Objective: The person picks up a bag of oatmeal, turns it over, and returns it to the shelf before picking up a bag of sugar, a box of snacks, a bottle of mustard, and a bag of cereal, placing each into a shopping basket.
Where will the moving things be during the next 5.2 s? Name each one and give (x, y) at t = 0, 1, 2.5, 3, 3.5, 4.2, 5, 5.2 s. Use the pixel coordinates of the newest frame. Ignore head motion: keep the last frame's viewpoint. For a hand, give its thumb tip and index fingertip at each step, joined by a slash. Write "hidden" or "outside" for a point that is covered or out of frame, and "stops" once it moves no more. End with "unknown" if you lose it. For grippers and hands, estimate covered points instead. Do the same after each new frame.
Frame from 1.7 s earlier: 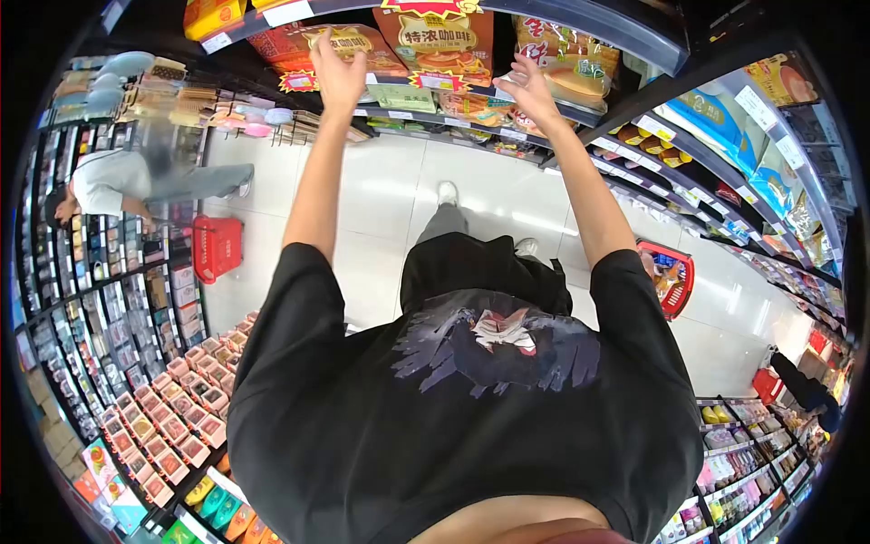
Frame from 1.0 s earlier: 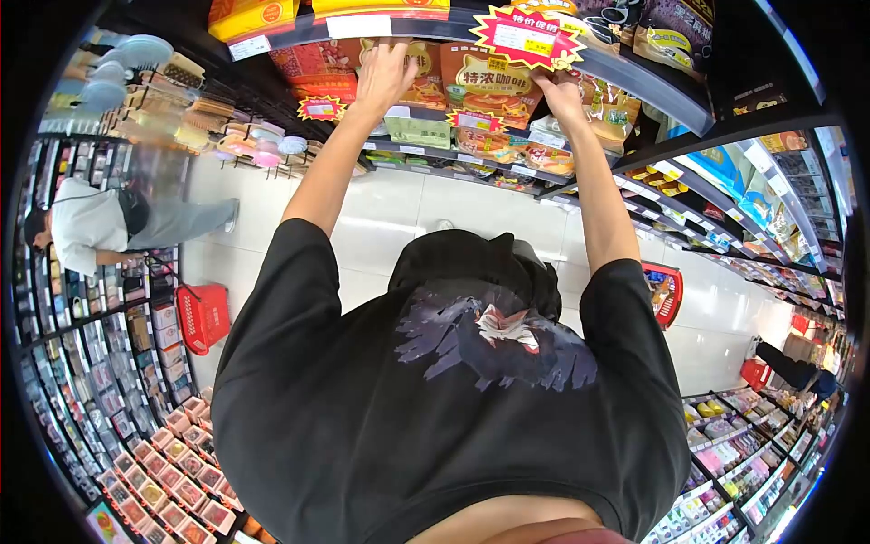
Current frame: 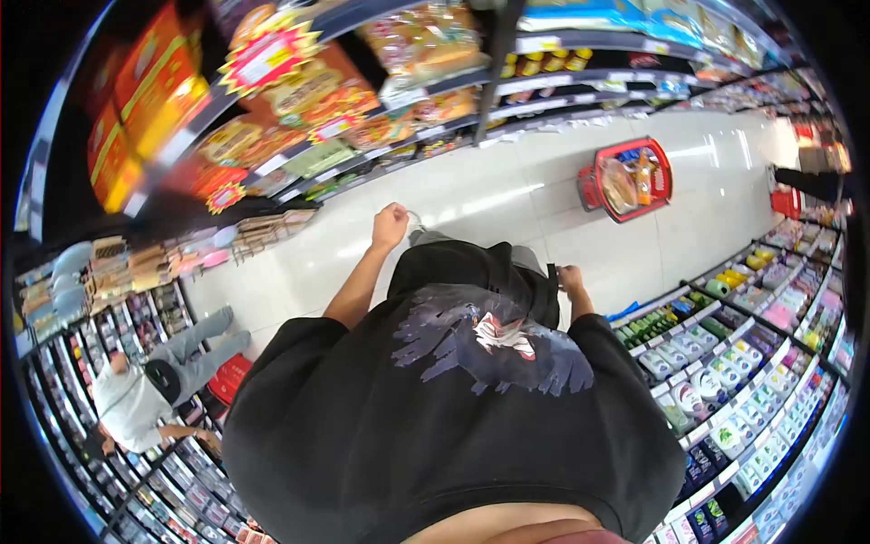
red shopping basket: (629, 180) (629, 180) (630, 170) (525, 191) (496, 204) (504, 193) (500, 180) (499, 180)
clear bag of bread: (617, 186) (617, 186) (617, 186) (617, 186) (617, 186) (617, 186) (478, 199) (469, 198)
left hand: (405, 213)/(404, 210) (587, 180)/(584, 186) (575, 201)/(573, 206) (459, 247)/(455, 250) (433, 262)/(421, 261) (479, 252)/(478, 250) (474, 226)/(466, 227) (474, 209)/(473, 211)
right hand: (555, 267)/(556, 273) (684, 255)/(680, 259) (660, 168)/(662, 175) (569, 176)/(574, 174) (547, 200)/(547, 193) (554, 195)/(547, 187) (490, 203)/(488, 179) (478, 210)/(482, 189)

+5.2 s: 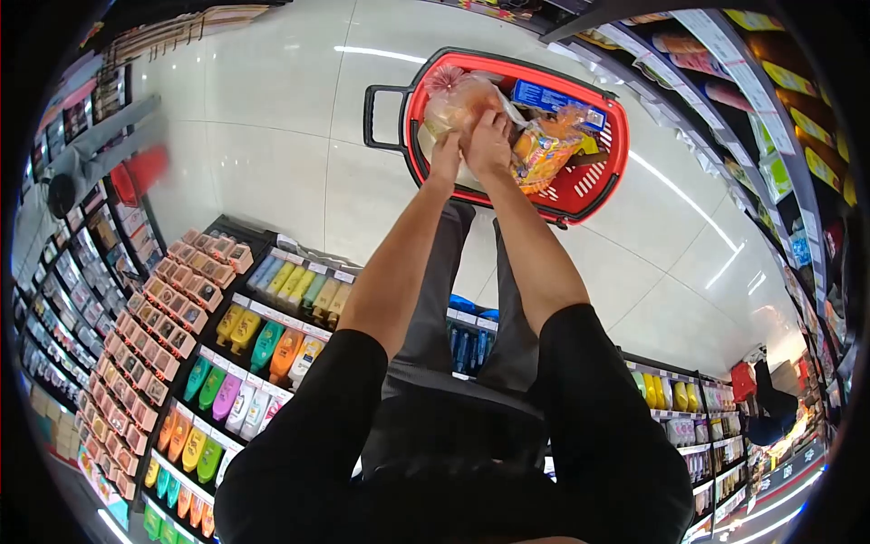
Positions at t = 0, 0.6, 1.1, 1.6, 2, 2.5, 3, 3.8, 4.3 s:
clear bag of bread: (466, 106) (559, 170) (576, 170) stops
cream and orange oatmeal bag: (432, 140) (432, 140) (469, 142) (477, 151) (441, 203) hidden hidden outside hidden
left hand: (457, 131)/(458, 129) (449, 161)/(446, 160) (446, 151)/(427, 149) (462, 169)/(461, 169) (420, 201)/(417, 177) (280, 512)/(204, 498) outside/(333, 512) (657, 539)/(684, 495) (742, 496)/(761, 448)
right hand: (463, 136)/(495, 110) (588, 213)/(589, 216) (587, 193)/(591, 202) (491, 208)/(515, 178) (492, 243)/(490, 228) unknown

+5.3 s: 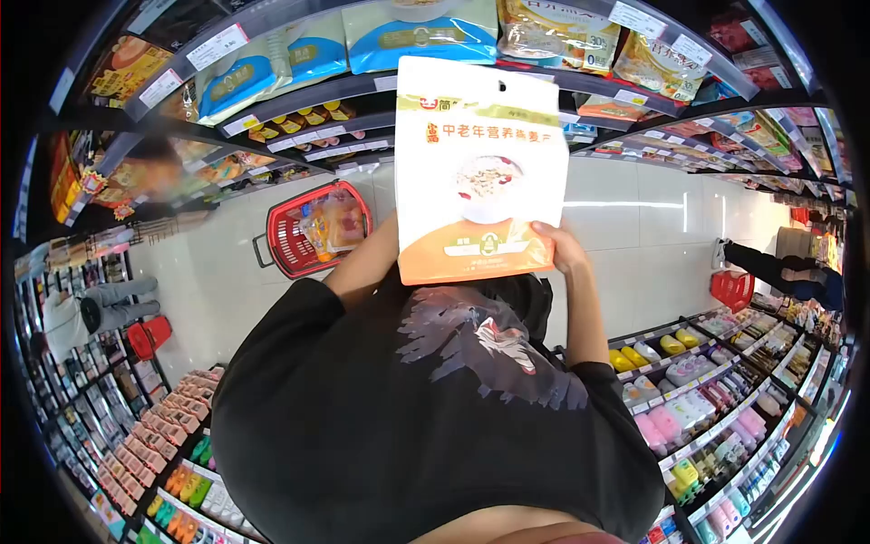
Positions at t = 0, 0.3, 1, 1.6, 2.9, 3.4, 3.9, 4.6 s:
cream and orange oatmeal bag: (478, 171) (504, 211) (571, 219) (556, 209) (549, 127) (534, 105) (538, 98) (544, 104)
left hand: (417, 169)/(442, 167) (445, 202)/(474, 209) (566, 245)/(547, 233) (552, 223)/(539, 217) (527, 155)/(507, 122) (523, 90)/(513, 80) (517, 76)/(507, 63) (518, 78)/(507, 61)
right hand: (534, 222)/(529, 209) (551, 231)/(538, 234) (604, 234)/(590, 237) (591, 211)/(578, 214) (581, 139)/(578, 127) (569, 90)/(573, 81) (576, 79)/(577, 78) (596, 101)/(595, 97)

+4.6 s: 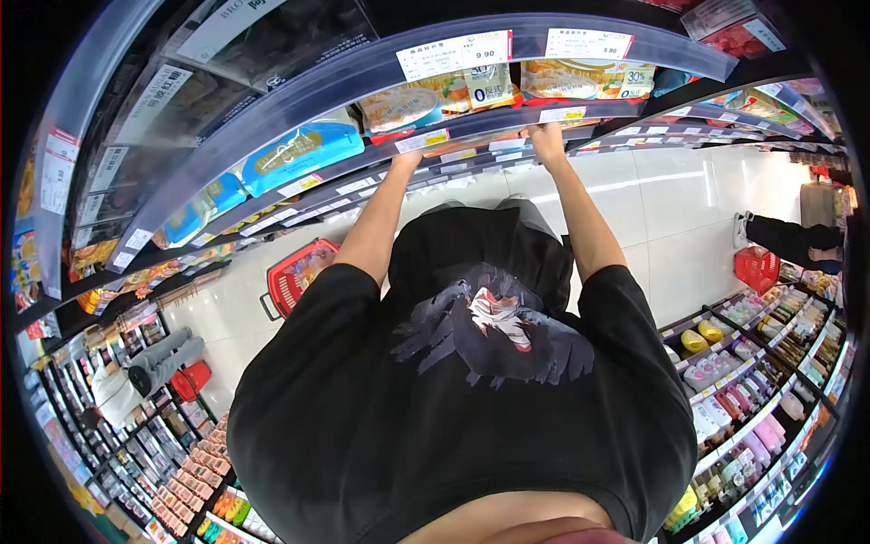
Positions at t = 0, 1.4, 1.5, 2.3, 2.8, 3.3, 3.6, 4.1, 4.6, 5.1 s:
white and green sugar bag: hidden hidden hidden (311, 283) (311, 283) (311, 283) (311, 283) (318, 276) (276, 310) (209, 368)
left hand: (431, 126)/(416, 109) (448, 335)/(447, 332) (435, 349)/(434, 344) (369, 397)/(372, 394) (311, 395)/(313, 392) (273, 363)/(276, 360) (273, 338)/(276, 335) (302, 297)/(305, 293) (270, 312)/(283, 304) (194, 364)/(205, 352)
right hand: (528, 125)/(527, 119) (519, 253)/(521, 250) (513, 263)/(516, 261) (392, 315)/(396, 311) (324, 317)/(331, 316) (302, 330)/(307, 331) (292, 329)/(298, 327) (318, 276)/(322, 271) (277, 320)/(273, 315) (212, 374)/(221, 363)

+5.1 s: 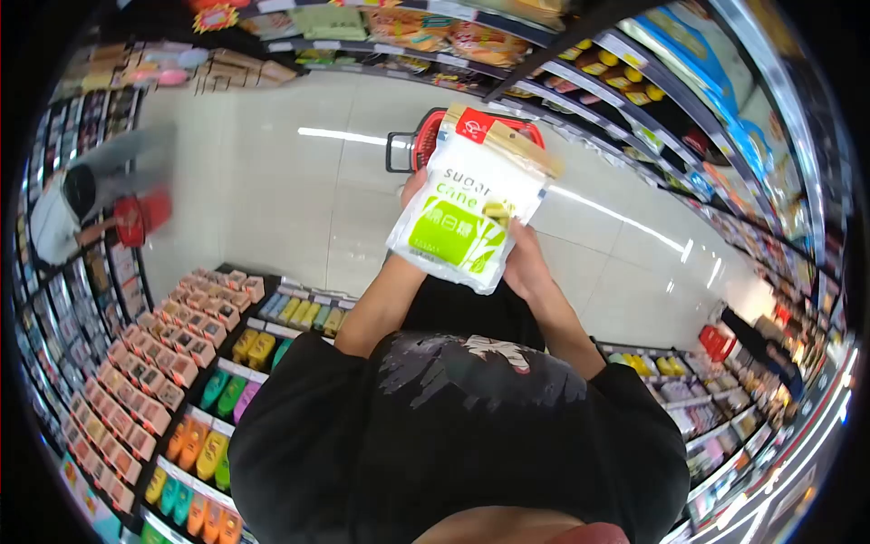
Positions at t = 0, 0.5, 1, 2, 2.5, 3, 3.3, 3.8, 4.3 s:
white and green sugar bag: (469, 200) (565, 285) (681, 333) (637, 140) (628, 128) (639, 129) stops
left hand: (424, 171)/(475, 163) (570, 304)/(573, 270) (681, 346)/(680, 321) (622, 141)/(620, 129) (612, 123)/(609, 115) (582, 244)/(570, 234) (511, 349)/(509, 349) (500, 253)/(496, 246) (445, 242)/(438, 242)
right hand: (517, 219)/(498, 203) (588, 292)/(578, 274) (673, 355)/(674, 329) (645, 146)/(647, 139) (639, 120)/(639, 111) (645, 226)/(648, 215) (660, 269)/(660, 275) (608, 252)/(609, 253) (572, 189)/(568, 191)

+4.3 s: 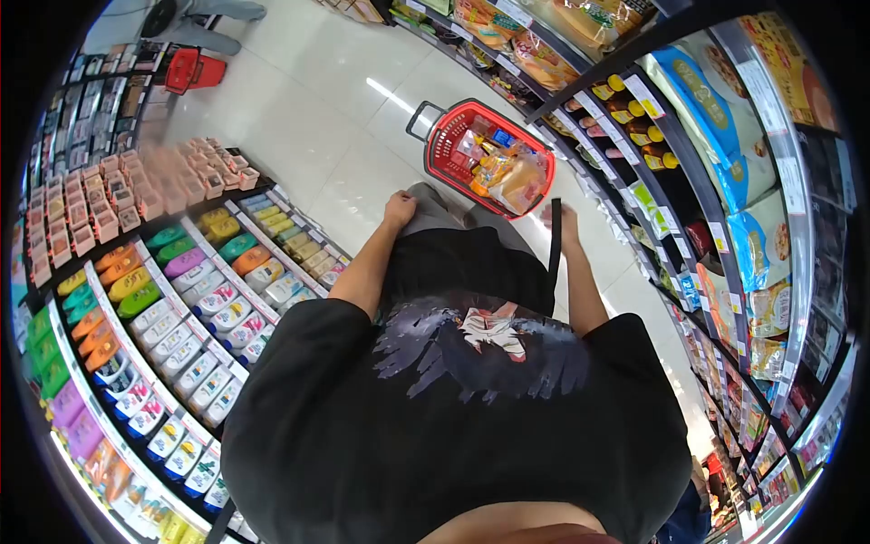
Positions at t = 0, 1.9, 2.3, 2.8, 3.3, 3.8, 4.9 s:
pink snack box: (470, 144) hidden hidden (458, 143) (462, 147) (609, 247) (487, 231)
left hand: (414, 201)/(410, 200) (464, 156)/(460, 150) (464, 154)/(452, 143) (454, 146)/(445, 147) (441, 120)/(445, 126) (550, 189)/(559, 187) (479, 219)/(485, 221)

